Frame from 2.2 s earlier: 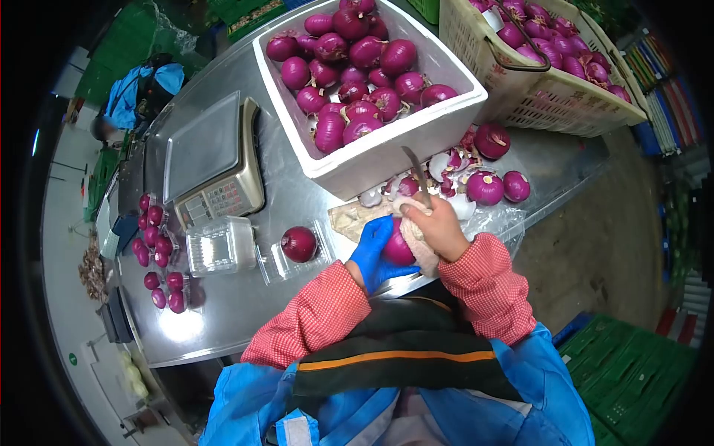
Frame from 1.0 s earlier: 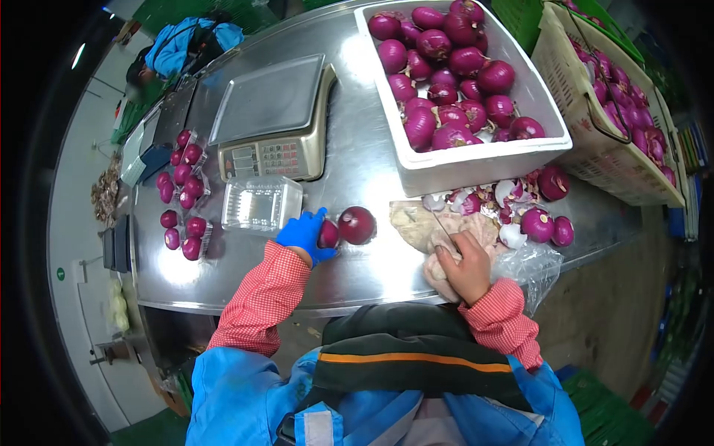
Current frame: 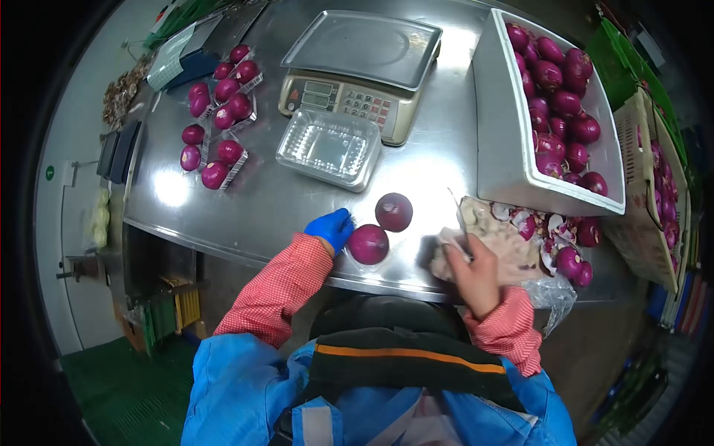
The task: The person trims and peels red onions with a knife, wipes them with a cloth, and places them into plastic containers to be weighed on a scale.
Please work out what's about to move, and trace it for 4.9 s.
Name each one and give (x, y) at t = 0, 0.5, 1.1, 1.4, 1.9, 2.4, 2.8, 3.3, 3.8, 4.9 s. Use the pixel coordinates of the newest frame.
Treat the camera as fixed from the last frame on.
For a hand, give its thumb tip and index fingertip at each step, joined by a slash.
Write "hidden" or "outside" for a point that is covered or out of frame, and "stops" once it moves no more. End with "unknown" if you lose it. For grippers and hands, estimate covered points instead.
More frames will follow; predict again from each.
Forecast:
curved knife: (461, 217) (372, 224) hidden hidden hidden hidden (326, 185) (428, 263) (482, 270) (566, 249)
beige cloth: (491, 243) (442, 226) (449, 234) (439, 230) (446, 229) (480, 232) stops
peeled red onion: (368, 244) (368, 244) (251, 219) (219, 208) (193, 182) (193, 175) stops
dark red onion: (393, 212) (393, 212) (286, 212) (252, 190) (214, 158) (200, 149) stops
clear plastic tray: (378, 231) (373, 256) (272, 218) (244, 204) (213, 172) (205, 166) stops
clear plastic tray: hidden hidden hidden hidden hidden (317, 140) (323, 141) (418, 227) (465, 228) (465, 228)
red onion with dry stem: (548, 166) (548, 166) (548, 166) (548, 166) (548, 166) (548, 166) (548, 166) (548, 166) (556, 172) (553, 251)
left hand: (351, 227)/(347, 221) (357, 232)/(352, 229) (244, 194)/(235, 181) (262, 219)/(260, 188) (225, 174)/(220, 149) (251, 137)/(233, 110) (257, 130)/(252, 103) (523, 135)/(561, 117) (569, 190)/(555, 176) (573, 255)/(567, 228)
right hand: (447, 249)/(453, 245) (381, 249)/(390, 231) (455, 247)/(460, 239) (425, 237)/(432, 228) (459, 221)/(471, 210) (336, 195)/(343, 172) (347, 180)/(347, 176) (421, 260)/(427, 253) (493, 267)/(501, 263) (571, 268)/(582, 251)

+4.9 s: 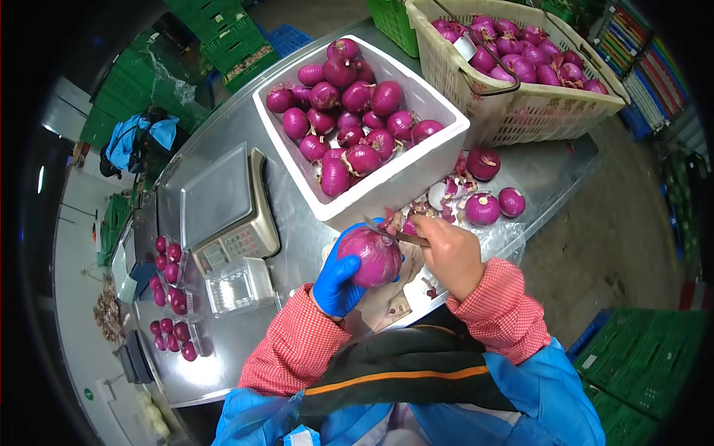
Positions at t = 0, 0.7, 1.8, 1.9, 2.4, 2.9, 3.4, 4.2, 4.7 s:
curved knife: (399, 235) (427, 232) (463, 220) (456, 222) (421, 229) (429, 242) (435, 253) (456, 229) (437, 249)
red onion with dry stem: (369, 256) (388, 239) (423, 236) (422, 234) (409, 245) (405, 242) stops
left hand: (352, 260)/(373, 224) (404, 272)/(373, 205) (412, 241)/(407, 215) (421, 271)/(406, 200) (430, 265)/(409, 213) (409, 252)/(402, 216) (408, 245)/(396, 208) (409, 242)/(403, 215) (402, 233)/(400, 207)
right hand: (428, 241)/(418, 220) (421, 233)/(407, 250) (450, 223)/(430, 229) (452, 219)/(431, 239) (424, 244)/(429, 226) (457, 221)/(466, 209) (458, 257)/(461, 250) (449, 246)/(446, 248) (455, 256)/(458, 245)

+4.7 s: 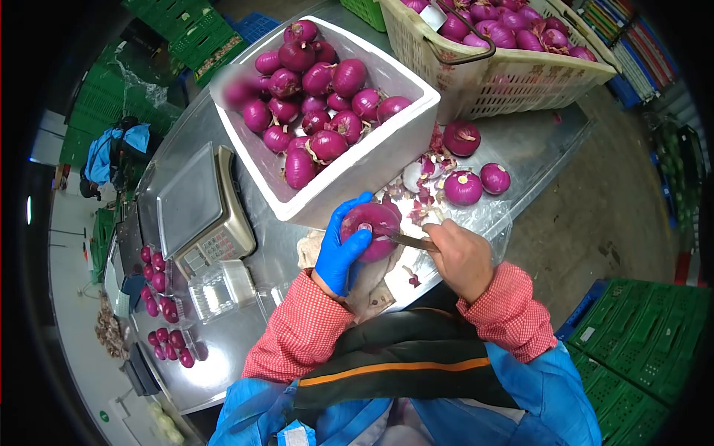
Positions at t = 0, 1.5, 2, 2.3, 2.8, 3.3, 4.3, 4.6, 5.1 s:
curved knife: (411, 241) (434, 213) (416, 243) (422, 234) (413, 241) (416, 240) (414, 237) (413, 243) (415, 226)
red onion with dry stem: (369, 232) (388, 228) (376, 231) (381, 232) (376, 216) (375, 218) (378, 224) stops
left hand: (366, 230)/(365, 198) (394, 243)/(370, 201) (371, 235)/(379, 205) (384, 241)/(382, 207) (370, 225)/(370, 192) (376, 234)/(362, 195) (371, 232)/(370, 195) (360, 224)/(374, 204) (380, 228)/(370, 203)
right hand: (432, 247)/(433, 234) (429, 231)/(422, 232) (436, 244)/(432, 221) (429, 239)/(430, 220) (430, 247)/(426, 226) (432, 248)/(427, 227) (429, 248)/(429, 221) (434, 247)/(431, 218) (424, 238)/(424, 220)

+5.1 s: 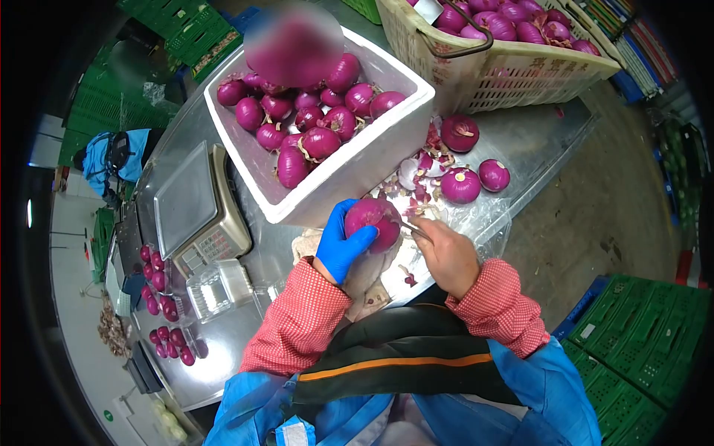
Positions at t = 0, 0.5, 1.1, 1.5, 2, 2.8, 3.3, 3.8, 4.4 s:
curved knife: (408, 226) (408, 234) (424, 210) (407, 245) (429, 213) (419, 226) (415, 248) (417, 239) (418, 210)
red onion with dry stem: (371, 225) (370, 219) (386, 223) (375, 226) (387, 242) (374, 229) (371, 231) (375, 241) (384, 233)
left hand: (372, 230)/(362, 203) (356, 220)/(369, 197) (381, 226)/(389, 205) (363, 221)/(378, 202) (395, 253)/(386, 213) (381, 249)/(366, 203) (367, 243)/(370, 204) (377, 253)/(381, 210) (385, 251)/(377, 197)
right hand: (418, 239)/(418, 221) (420, 247)/(420, 224) (410, 223)/(404, 214) (429, 252)/(426, 225) (426, 232)/(424, 218) (430, 240)/(429, 223) (433, 257)/(429, 226) (431, 243)/(427, 217) (407, 232)/(404, 207)

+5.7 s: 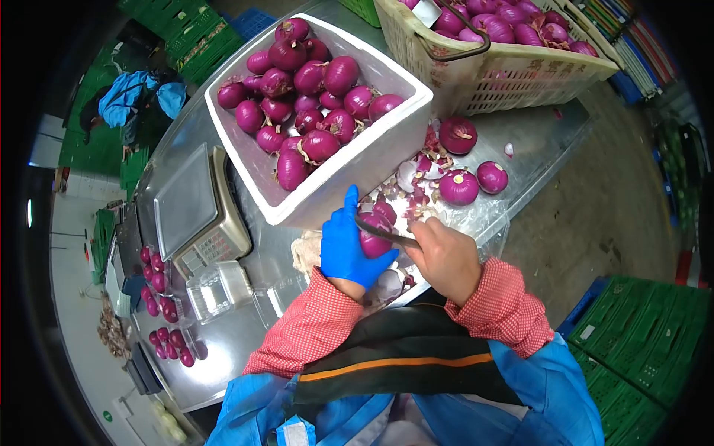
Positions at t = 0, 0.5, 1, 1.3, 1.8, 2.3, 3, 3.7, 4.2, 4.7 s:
curved knife: (390, 235) (414, 221) (432, 224) (396, 240) (408, 214) (424, 204) (387, 229) (386, 224) (318, 248) (352, 332)
red onion with dry stem: (373, 234) (370, 234) (377, 242) (370, 233) (379, 241) (383, 248) (380, 259) (357, 277) (299, 301) (274, 309)
left hand: (393, 250)/(351, 186) (394, 252)/(350, 186) (399, 267)/(362, 196) (393, 257)/(350, 188) (403, 265)/(360, 191) (385, 264)/(381, 216) (374, 248)/(382, 235) (333, 259)/(367, 247) (281, 288)/(304, 274) (268, 297)/(248, 279)
right hand: (410, 251)/(414, 232) (416, 243)/(419, 240) (416, 227)/(424, 212) (420, 253)/(424, 240) (412, 234)/(412, 229) (403, 250)/(408, 244) (404, 234)/(406, 219) (374, 248)/(374, 238) (315, 272)/(318, 279) (347, 344)/(350, 329)

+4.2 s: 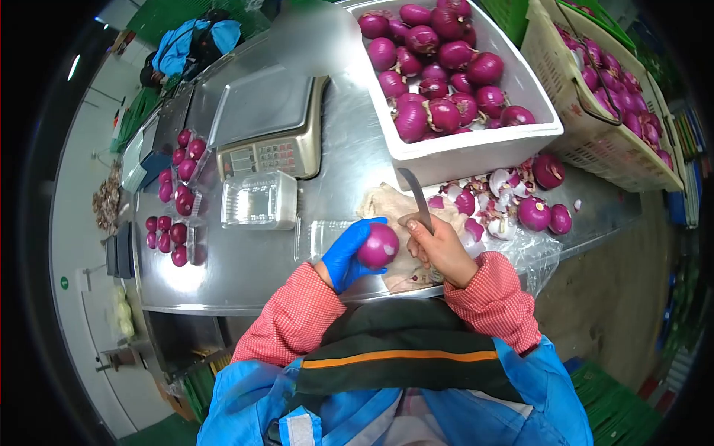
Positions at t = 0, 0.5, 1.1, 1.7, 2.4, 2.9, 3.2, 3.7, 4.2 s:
curved knife: (421, 203) (399, 298) (453, 240) (467, 231) (517, 190) (526, 203) (533, 202) (481, 218) (512, 210)
red onion with dry stem: (376, 245) (322, 247) stops
large red onion: (515, 117) (515, 117) (515, 117) (521, 120) (510, 167) (483, 206) (505, 207) (484, 221) (478, 228)
left hand: (364, 224)/(383, 222) (323, 229)/(311, 202) (488, 84)/(498, 50) (527, 135)/(507, 108) (506, 200)/(513, 143) (479, 233)/(489, 177) (498, 260)/(499, 168) (486, 252)/(488, 192) (478, 264)/(483, 195)
right hand: (409, 224)/(403, 232) (392, 309)/(395, 295) (449, 259)/(449, 257) (462, 245)/(463, 245) (533, 205)/(541, 189) (532, 217)/(535, 196) (521, 213)/(496, 213) (510, 226)/(513, 208) (491, 232)/(498, 206)

